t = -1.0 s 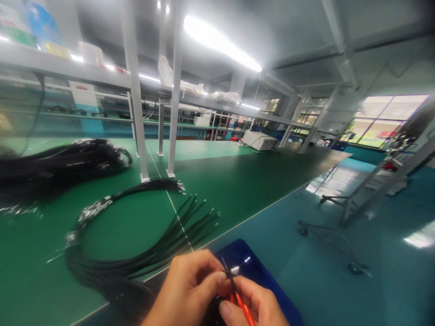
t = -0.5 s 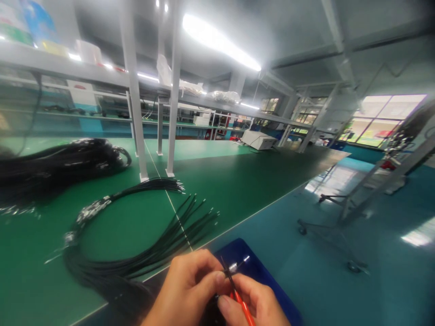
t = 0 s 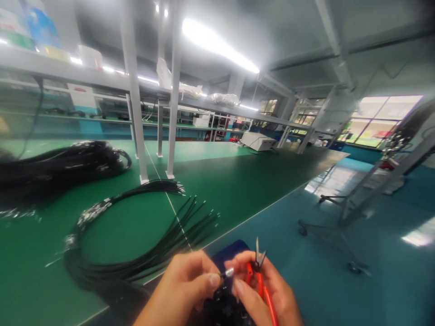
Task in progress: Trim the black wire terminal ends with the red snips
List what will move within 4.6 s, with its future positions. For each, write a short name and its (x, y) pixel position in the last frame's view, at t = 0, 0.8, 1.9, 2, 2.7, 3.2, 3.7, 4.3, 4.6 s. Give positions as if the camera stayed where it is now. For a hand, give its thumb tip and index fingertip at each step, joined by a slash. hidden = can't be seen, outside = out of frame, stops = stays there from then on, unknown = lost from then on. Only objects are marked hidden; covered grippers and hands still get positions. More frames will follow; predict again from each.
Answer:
red-handled snips: (260, 281) (256, 297) (277, 297) (276, 301) (264, 296) (256, 297) (256, 293) (254, 291) (255, 288)
black wire with terminal ends: (222, 281) (229, 294) (242, 299) (237, 300) (231, 300) (227, 299) (224, 295) (222, 291) (223, 284)
left hand: (223, 275)/(215, 287) (221, 293)/(226, 305) unknown
right hand: (235, 274)/(238, 261) (256, 276)/(250, 268) (252, 288)/(252, 273) (252, 290)/(253, 277) (243, 285)/(242, 272) (232, 285)/(239, 285) (236, 283)/(239, 279) (236, 280)/(240, 274) (236, 273)/(237, 272)

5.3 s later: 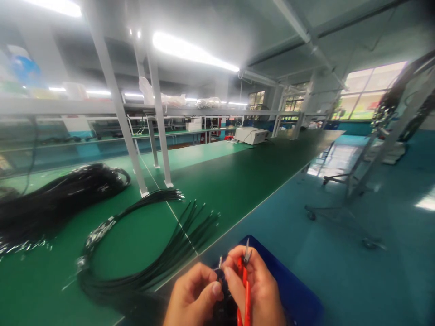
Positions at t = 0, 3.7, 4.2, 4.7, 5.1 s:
red-handled snips: (245, 279) hidden (249, 270) (244, 271) (240, 272)
black wire with terminal ends: (219, 274) (222, 267) (229, 276) (223, 279) (220, 281)
left hand: (222, 280)/(216, 292) (223, 269)/(222, 275) unknown

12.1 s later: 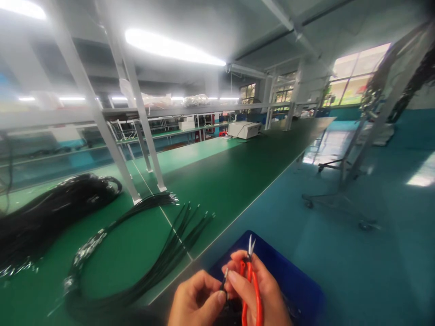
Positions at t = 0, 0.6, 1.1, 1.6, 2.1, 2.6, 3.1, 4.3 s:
red-handled snips: (249, 272) (276, 286) (253, 268) (243, 258) (243, 261) (242, 265) (240, 265) (268, 295)
black wire with terminal ends: (223, 286) (214, 273) (215, 272) (228, 287) (221, 274) (221, 268) (221, 268) (231, 303)
left hand: (229, 290)/(220, 297) (218, 276)/(215, 284) (219, 278)/(214, 278) (225, 292)/(225, 292) (219, 274)/(215, 281) (223, 272)/(213, 276) (219, 276)/(214, 278) (233, 317)/(228, 315)
right hand: (226, 268)/(233, 259) (262, 273)/(265, 268) (236, 265)/(240, 249) (228, 252)/(231, 244) (224, 253)/(231, 247) (223, 258)/(232, 249) (222, 259)/(230, 249) (251, 282)/(251, 285)

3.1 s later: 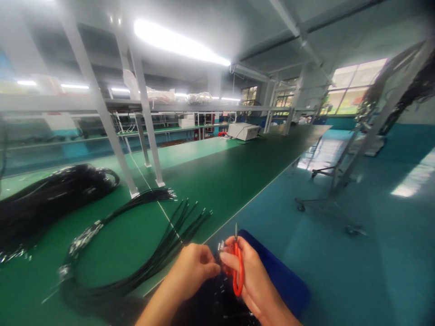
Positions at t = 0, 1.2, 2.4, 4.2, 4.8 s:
red-handled snips: (237, 258) (260, 288) (230, 251) (248, 275) (238, 277)
black wire with terminal ends: (219, 261) (227, 293) (209, 254) (217, 281) (213, 285)
left hand: (217, 268)/(211, 270) (229, 306)/(224, 304) (212, 256)/(204, 261) (220, 281)/(212, 283) (215, 287)/(208, 290)
right hand: (220, 253)/(228, 244) (245, 276)/(244, 278) (211, 249)/(220, 241) (223, 275)/(234, 260) (215, 275)/(224, 262)

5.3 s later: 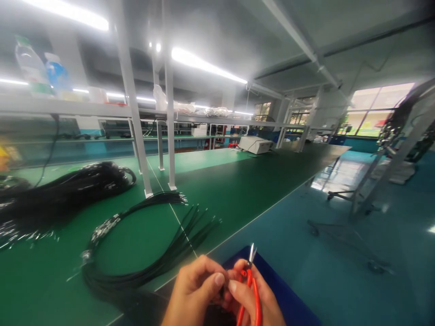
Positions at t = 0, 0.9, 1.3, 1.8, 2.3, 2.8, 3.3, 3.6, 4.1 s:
red-handled snips: (250, 282) (248, 280) (247, 278) (246, 276) (239, 284) (243, 278) (252, 279) (236, 291) (243, 286)
black wire with terminal ends: (222, 287) (223, 286) (222, 281) (221, 278) (221, 277) (221, 279) (220, 278) (222, 279) (217, 273)
left hand: (226, 272)/(226, 283) (219, 274)/(223, 282) (221, 284)/(221, 286) (223, 281)/(218, 286) (223, 280)/(218, 284) (225, 280)/(217, 286) (225, 282)/(216, 287) (227, 283)/(219, 288) (220, 276)/(212, 282)

